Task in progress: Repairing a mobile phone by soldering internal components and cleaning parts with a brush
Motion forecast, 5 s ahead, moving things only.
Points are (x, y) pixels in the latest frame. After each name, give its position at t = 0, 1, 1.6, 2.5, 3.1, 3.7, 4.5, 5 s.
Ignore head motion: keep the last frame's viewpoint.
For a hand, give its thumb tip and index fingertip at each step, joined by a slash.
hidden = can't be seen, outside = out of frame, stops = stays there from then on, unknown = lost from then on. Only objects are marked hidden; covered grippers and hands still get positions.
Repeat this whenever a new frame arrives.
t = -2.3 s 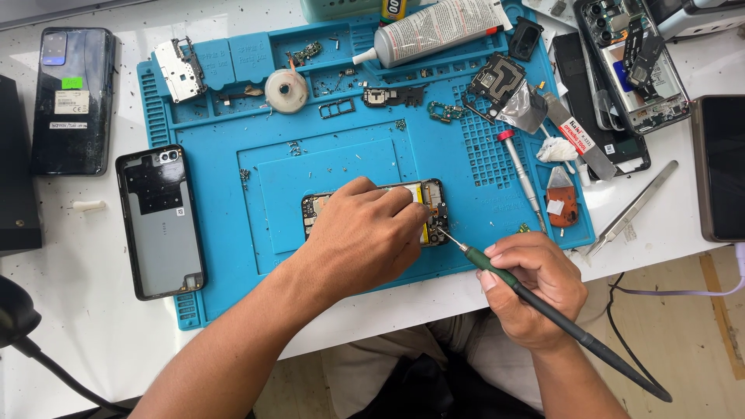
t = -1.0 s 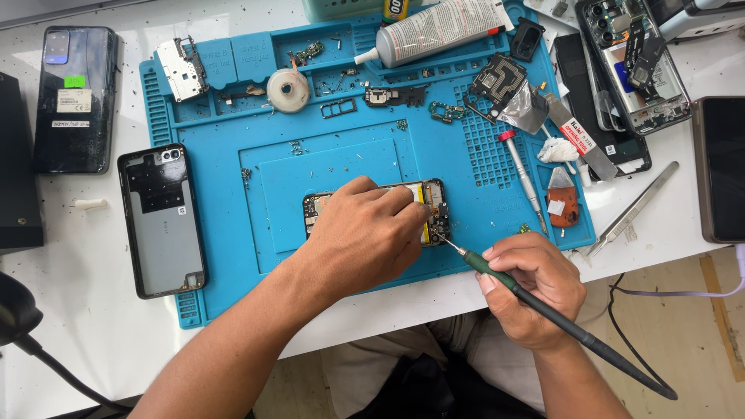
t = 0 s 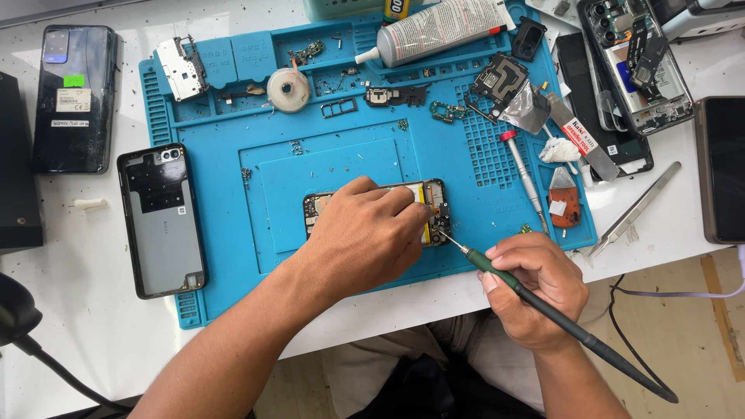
soldering iron with green grip: (527, 297) (545, 292) (537, 285) (511, 289) stops
left hand: (417, 221)/(413, 222) (417, 218)/(411, 224) (419, 218)/(424, 217) (410, 207)/(398, 217) stops
right hand: (487, 273)/(497, 265) (510, 269)/(515, 264) (495, 262)/(506, 253) (468, 256)/(488, 252) stops

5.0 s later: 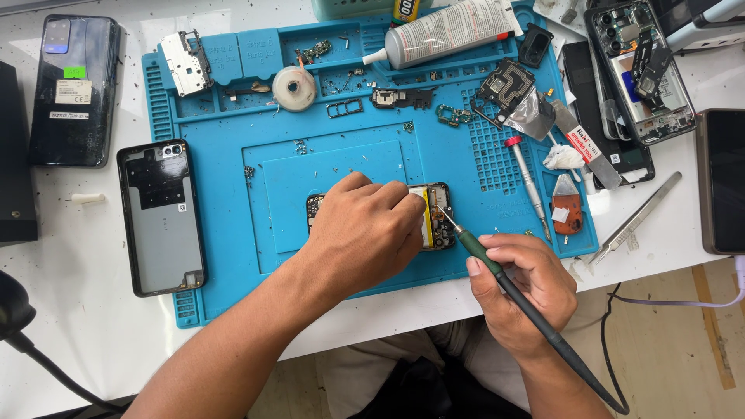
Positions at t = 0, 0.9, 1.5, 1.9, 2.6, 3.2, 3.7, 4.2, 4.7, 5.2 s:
soldering iron with green grip: (513, 291) (516, 272) stops
right hand: (475, 259)/(492, 256) (472, 243)/(491, 237) stops

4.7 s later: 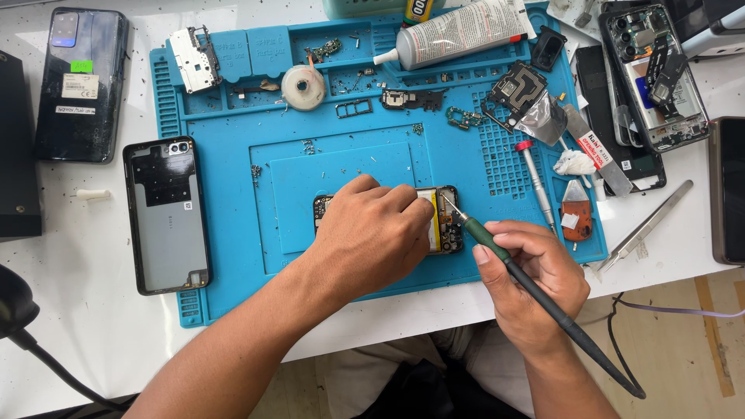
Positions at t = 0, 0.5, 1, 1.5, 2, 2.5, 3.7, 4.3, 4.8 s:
soldering iron with green grip: (524, 280) (524, 279) (526, 280) (527, 281) (525, 281) (525, 280) (522, 281) (538, 285) (565, 301)
right hand: (480, 248)/(498, 242) (481, 247)/(499, 241) (482, 248)/(499, 242) (485, 248)/(501, 243) (482, 247)/(498, 243) (483, 248)/(501, 243) (480, 250)/(497, 242) (497, 254)/(513, 250) (549, 277)/(552, 274)

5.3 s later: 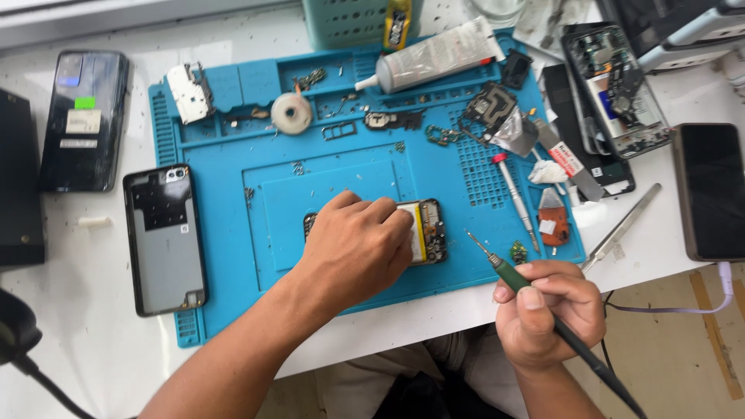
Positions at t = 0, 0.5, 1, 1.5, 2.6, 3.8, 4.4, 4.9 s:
soldering iron with green grip: (545, 311) (666, 339) (703, 354) (680, 322) (548, 296) (531, 302) (529, 301) (525, 304)
crumpled white tissue wad: (548, 172) (548, 172) hidden hidden (451, 198) (455, 207) stops
left hand: (406, 228)/(390, 238) (476, 242)/(486, 214) (570, 174)/(537, 170) (581, 186)/(563, 166) (448, 209)/(451, 183) (450, 225)/(455, 196) (451, 221)/(454, 193) (452, 223)/(446, 212)
right hand: (530, 290)/(539, 289) (652, 309)/(666, 323) (699, 328)/(699, 343) (673, 312)/(686, 321) (534, 282)/(547, 268) (506, 284)/(519, 274) (503, 282)/(516, 274) (497, 286)/(513, 277)

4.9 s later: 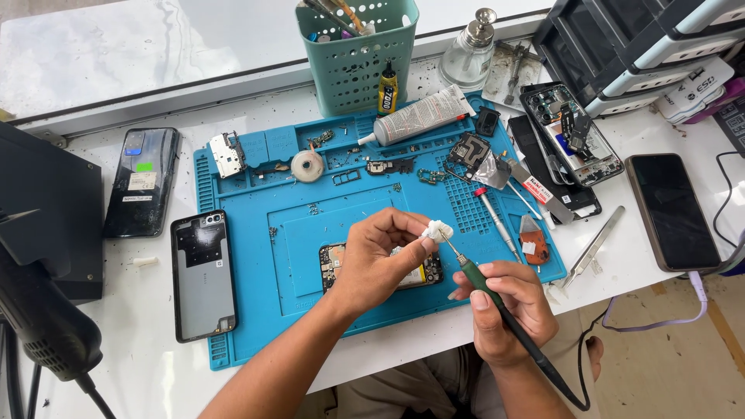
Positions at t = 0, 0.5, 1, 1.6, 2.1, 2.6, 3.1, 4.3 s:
soldering iron with green grip: (502, 310) (493, 313) (502, 312) (508, 308) (516, 306) (519, 306) (510, 304) (471, 308)
crumpled white tissue wad: (438, 232) (431, 238) (428, 235) (438, 234) (443, 235) (440, 232) (433, 228) (421, 220)
left hand: (433, 243)/(429, 235) (426, 244)/(416, 240) (421, 238)/(413, 235) (428, 243)/(421, 239) (431, 243)/(426, 240) (428, 239)/(423, 237) (424, 232)/(417, 233) (415, 223)/(410, 226)
right hand: (478, 296)/(490, 287) (473, 301)/(482, 294) (485, 302)/(491, 291) (490, 296)/(498, 284) (503, 290)/(500, 281) (506, 286)/(501, 281) (488, 292)/(501, 282) (449, 288)/(456, 289)

